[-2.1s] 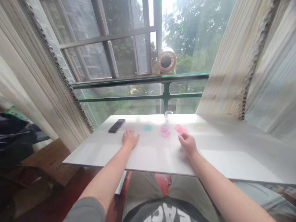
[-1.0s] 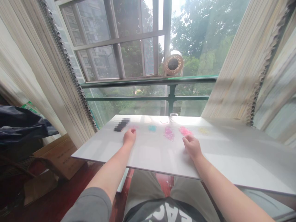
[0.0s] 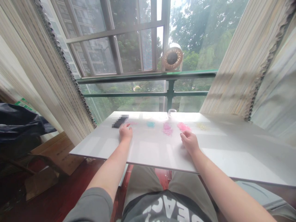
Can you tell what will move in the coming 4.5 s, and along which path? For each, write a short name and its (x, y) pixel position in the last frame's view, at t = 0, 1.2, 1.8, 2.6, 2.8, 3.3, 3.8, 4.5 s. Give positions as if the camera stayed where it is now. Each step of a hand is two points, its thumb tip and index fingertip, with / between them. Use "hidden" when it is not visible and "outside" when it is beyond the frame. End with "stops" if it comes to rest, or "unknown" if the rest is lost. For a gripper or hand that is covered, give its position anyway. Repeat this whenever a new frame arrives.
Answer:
thin clear beading string: (181, 134) (171, 138) (171, 139) stops
left hand: (130, 128)/(129, 125) (165, 137)/(164, 140) (169, 139)/(168, 142) (169, 141)/(169, 142) (169, 142)/(169, 143) (170, 142)/(169, 140) (169, 142)/(169, 142) (170, 142)/(169, 143)
right hand: (181, 135)/(182, 139) (172, 140)/(172, 139) (173, 140)/(172, 140) stops

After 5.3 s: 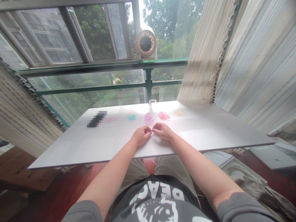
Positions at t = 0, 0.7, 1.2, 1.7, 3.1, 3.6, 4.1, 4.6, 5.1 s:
thin clear beading string: (152, 130) (152, 131) (152, 131) (152, 130) (153, 132) (158, 127) (158, 124) stops
left hand: (151, 133)/(151, 133) (150, 132)/(151, 133) (151, 132)/(151, 133) (151, 132)/(151, 133) (152, 134)/(152, 134) (150, 133)/(151, 133) (145, 125)/(145, 125) (145, 125)/(146, 125) (147, 125)/(148, 125)
right hand: (153, 131)/(154, 131) (154, 132)/(153, 132) (154, 131)/(154, 132) (154, 132)/(153, 132) (154, 131)/(154, 133) (157, 127)/(158, 129) (158, 125)/(159, 126) stops

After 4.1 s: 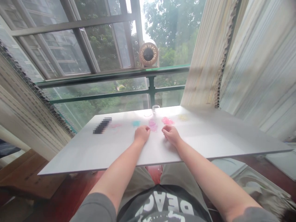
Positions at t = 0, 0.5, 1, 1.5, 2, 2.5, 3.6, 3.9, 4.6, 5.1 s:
thin clear beading string: (162, 130) (162, 130) (162, 130) (162, 130) (161, 130) (161, 130) (160, 132) (156, 132) (154, 129) (161, 131)
left hand: (149, 131)/(150, 131) (149, 131)/(150, 130) (151, 131)/(152, 131) (149, 131)/(153, 130) (147, 131)/(153, 125) (146, 130)/(149, 122) (146, 132)/(148, 130) (149, 135)/(152, 134) (149, 134)/(152, 132) (150, 134)/(152, 135)
right hand: (163, 131)/(163, 132) (163, 131)/(163, 132) (162, 131)/(163, 132) (163, 131)/(163, 132) (163, 131)/(162, 132) (162, 131)/(162, 132) (162, 133)/(160, 133) (161, 133)/(158, 132) (161, 131)/(156, 130) (164, 130)/(162, 131)

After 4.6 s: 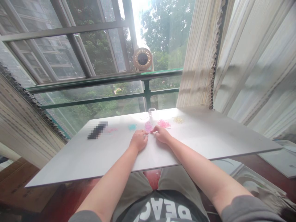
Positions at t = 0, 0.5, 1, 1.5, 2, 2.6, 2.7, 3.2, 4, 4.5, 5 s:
thin clear beading string: (151, 133) (158, 134) (153, 135) (154, 135) (156, 137) (157, 137) (157, 137) (156, 139) (150, 135) stops
left hand: (146, 137)/(149, 135) (146, 138)/(149, 138) (147, 138)/(149, 139) (147, 138)/(150, 139) (147, 145)/(150, 143) (128, 142)/(123, 138) (129, 142)/(124, 137) (135, 142)/(137, 140) (149, 138)/(152, 136) stops
right hand: (157, 134)/(153, 133) (161, 133)/(158, 134) (158, 135)/(154, 135) (158, 135)/(155, 135) (159, 135)/(157, 136) (160, 136)/(158, 137) (160, 135)/(158, 137) (159, 137)/(157, 138) (150, 137)/(150, 137) (152, 136)/(153, 138) (154, 135)/(155, 138)

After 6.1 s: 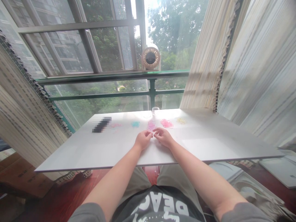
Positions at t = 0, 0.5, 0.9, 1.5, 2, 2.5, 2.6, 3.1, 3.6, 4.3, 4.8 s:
thin clear beading string: (153, 133) (153, 133) (153, 134) (154, 135) (155, 136) (155, 136) (155, 136) (158, 134) (161, 130) stops
left hand: (151, 135)/(153, 137) (152, 135)/(153, 137) (152, 135)/(154, 138) (153, 136)/(154, 137) (153, 137)/(154, 139) (153, 136)/(153, 138) (153, 136)/(153, 138) (150, 134)/(151, 135) (148, 129)/(149, 129) (144, 126)/(150, 125) (137, 120)/(141, 119)
right hand: (155, 136)/(153, 132) (153, 135)/(153, 133) (155, 135)/(154, 136) (156, 136)/(156, 137) (156, 138)/(158, 137) (157, 137)/(158, 137) (157, 137)/(158, 137) (159, 136)/(160, 135) (161, 132)/(163, 132) stops

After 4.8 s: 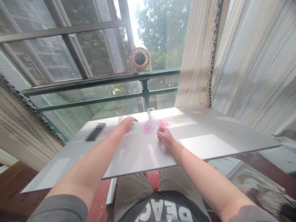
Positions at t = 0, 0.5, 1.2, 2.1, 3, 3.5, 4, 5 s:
left hand: (132, 124)/(137, 122) (105, 137)/(106, 136) (109, 141)/(109, 138) (104, 135)/(103, 134) (110, 135)/(109, 133) (106, 140)/(106, 137) (106, 142)/(107, 140) (104, 143)/(108, 140)

